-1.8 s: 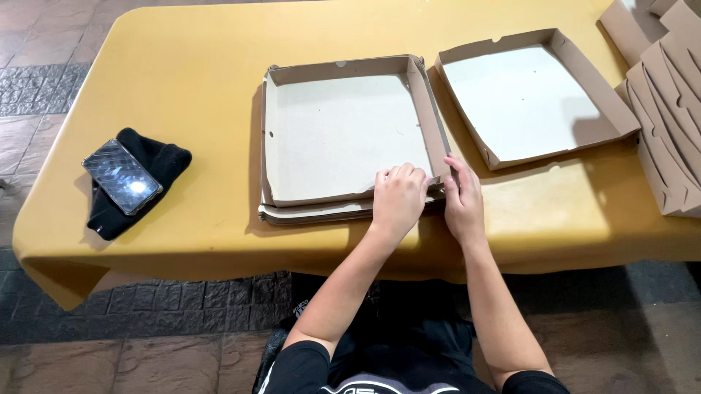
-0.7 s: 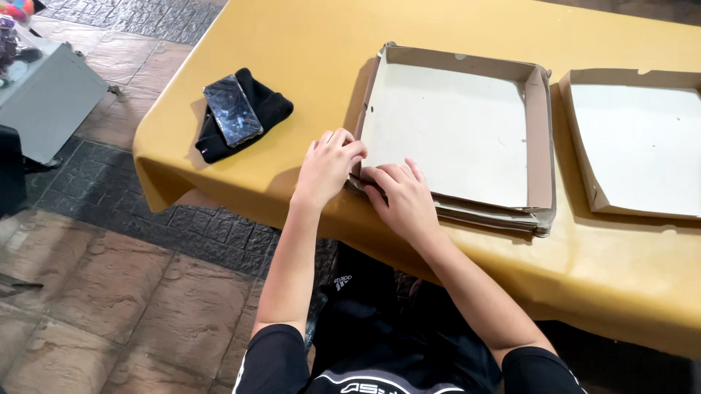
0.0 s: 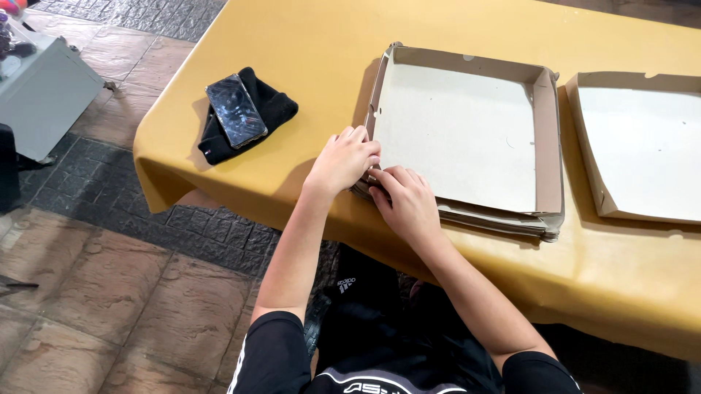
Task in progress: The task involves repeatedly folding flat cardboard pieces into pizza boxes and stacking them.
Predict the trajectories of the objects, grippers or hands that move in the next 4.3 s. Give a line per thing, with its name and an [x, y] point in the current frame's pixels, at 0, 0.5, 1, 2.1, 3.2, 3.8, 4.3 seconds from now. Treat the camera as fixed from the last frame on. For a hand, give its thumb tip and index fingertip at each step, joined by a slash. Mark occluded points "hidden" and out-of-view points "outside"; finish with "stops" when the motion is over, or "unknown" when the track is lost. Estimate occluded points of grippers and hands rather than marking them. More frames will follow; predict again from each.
cardboard pizza box tray: [658, 148] [658, 148] [658, 148] [658, 148] [658, 148] [668, 148] [677, 136]
left hand: [377, 161]/[373, 159] [389, 166]/[372, 150] [412, 186]/[389, 155] [420, 188]/[398, 156] [542, 219]/[542, 197] [607, 222]/[631, 192] [609, 186]/[620, 185]
right hand: [374, 189]/[374, 173] [413, 192]/[411, 179] [492, 192]/[504, 171] [501, 201]/[512, 181] [641, 223]/[649, 215] [651, 230]/[655, 225] [655, 232]/[657, 227]

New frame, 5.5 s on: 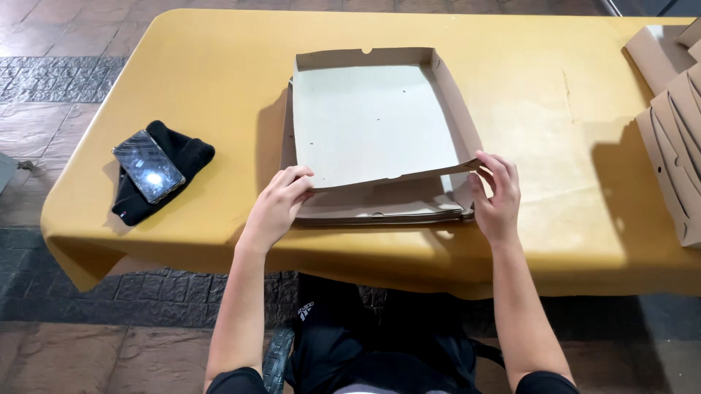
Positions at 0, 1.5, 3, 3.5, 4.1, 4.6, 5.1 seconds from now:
cardboard pizza box tray: [378, 120] [370, 139] [364, 139] [362, 142] [362, 140] [351, 144] [345, 167]
left hand: [311, 193]/[311, 195] [449, 197]/[450, 188] [288, 186]/[298, 185] [284, 185]/[288, 193] [294, 183]/[294, 183] [271, 162]/[280, 159] [238, 174]/[255, 169]
right hand: [471, 173]/[480, 151] [462, 183]/[462, 173] [399, 198]/[398, 185] [306, 212]/[304, 197] [306, 206]/[299, 200] [311, 213]/[300, 213] [366, 253]/[358, 254]

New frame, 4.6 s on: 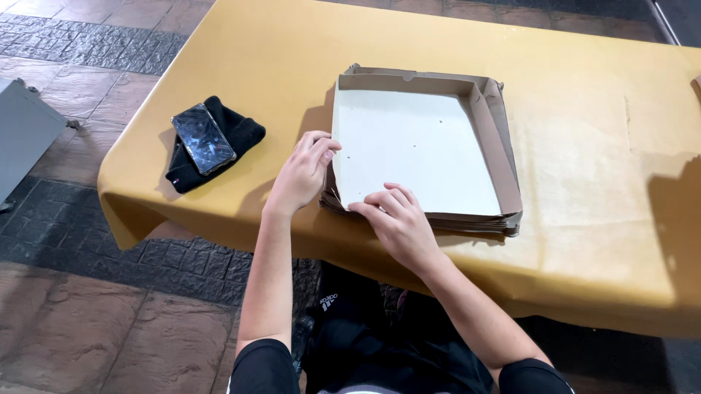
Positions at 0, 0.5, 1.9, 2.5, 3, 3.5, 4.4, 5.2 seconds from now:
cardboard pizza box tray: [415, 146] [409, 167] [451, 155] [423, 131] [422, 140] [423, 139] [421, 143] [415, 141]
left hand: [331, 152]/[339, 151] [297, 161]/[314, 157] [427, 252]/[453, 244] [489, 216]/[492, 215] [497, 212]/[497, 207] [494, 204]/[491, 201] [339, 185]/[355, 186] [334, 182]/[350, 184]
right hand: [366, 207]/[356, 206] [425, 255]/[417, 255] [573, 192]/[572, 182] [501, 200]/[508, 176] [507, 200]/[513, 177] [511, 200]/[512, 178] [441, 206]/[439, 196] [348, 211]/[343, 187]

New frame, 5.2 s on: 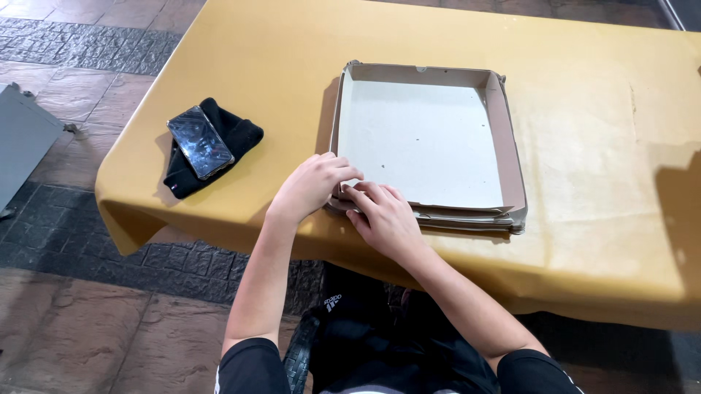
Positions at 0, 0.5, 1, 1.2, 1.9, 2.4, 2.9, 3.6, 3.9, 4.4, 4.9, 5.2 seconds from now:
left hand: [336, 183]/[352, 185] [334, 178]/[344, 183] [343, 176]/[345, 182] [355, 180]/[348, 177] [383, 200]/[352, 175] [384, 200]/[355, 174] [395, 209]/[356, 172] [380, 167]/[363, 159] [380, 127]/[370, 120] [388, 89]/[372, 69] [393, 91]/[374, 72] [397, 89]/[375, 71]
right hand: [352, 212]/[346, 188] [349, 215]/[346, 186] [347, 217]/[344, 194] [351, 226]/[347, 206] [467, 198]/[473, 185] [464, 206]/[477, 185] [463, 206]/[477, 182] [483, 164]/[486, 161] [477, 126]/[480, 126] [476, 89]/[483, 70] [465, 91]/[480, 76] [463, 88]/[479, 73]

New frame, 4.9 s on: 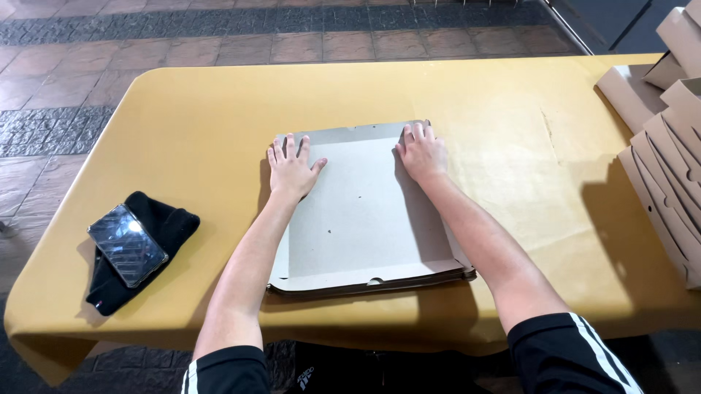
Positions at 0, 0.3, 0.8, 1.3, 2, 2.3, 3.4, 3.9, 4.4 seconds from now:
left hand: [326, 158]/[305, 141] [329, 157]/[306, 140] [329, 154]/[307, 138] [328, 155]/[308, 138] [334, 159]/[313, 140] [336, 162]/[326, 149] outside outside outside
right hand: [397, 145]/[408, 128] [394, 143]/[407, 126] [392, 143]/[407, 125] [397, 142]/[407, 124] [418, 187]/[419, 176] [512, 214]/[516, 205] outside outside outside

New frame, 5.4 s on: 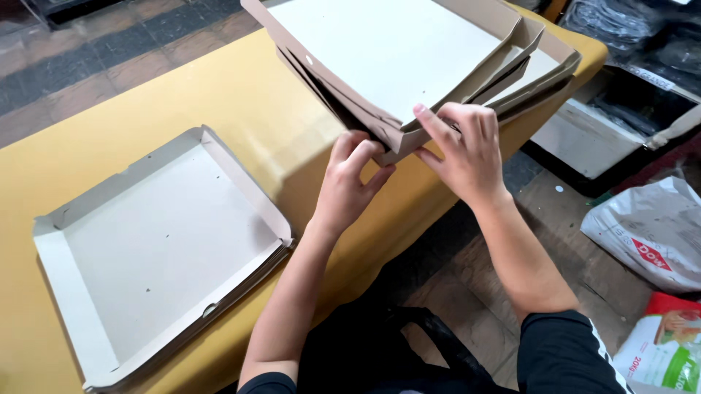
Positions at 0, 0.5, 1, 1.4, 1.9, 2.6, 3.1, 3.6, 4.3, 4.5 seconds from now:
cardboard pizza box tray: [383, 46] [312, 110] [320, 121] [320, 123] [319, 119] [157, 185] [153, 242] [158, 245] [165, 238] [164, 239]
bunch of nested cardboard trays: [389, 77] [322, 135] [325, 142] [310, 158] stops
left hand: [392, 165]/[380, 150] [326, 228]/[307, 217] [330, 232]/[315, 218] [319, 221]/[296, 194] [310, 214]/[282, 195] [150, 344]/[94, 347] [119, 372]/[86, 362] [141, 353]/[121, 350] [256, 253]/[253, 246] [258, 248]/[255, 243]
right hand: [416, 148]/[417, 107] [350, 203]/[328, 181] [336, 218]/[333, 184] [348, 194]/[344, 189] [332, 185]/[323, 182] [279, 208]/[284, 199] [249, 250]/[247, 248] [253, 243]/[248, 238] [259, 236]/[259, 223] [261, 235]/[262, 219]

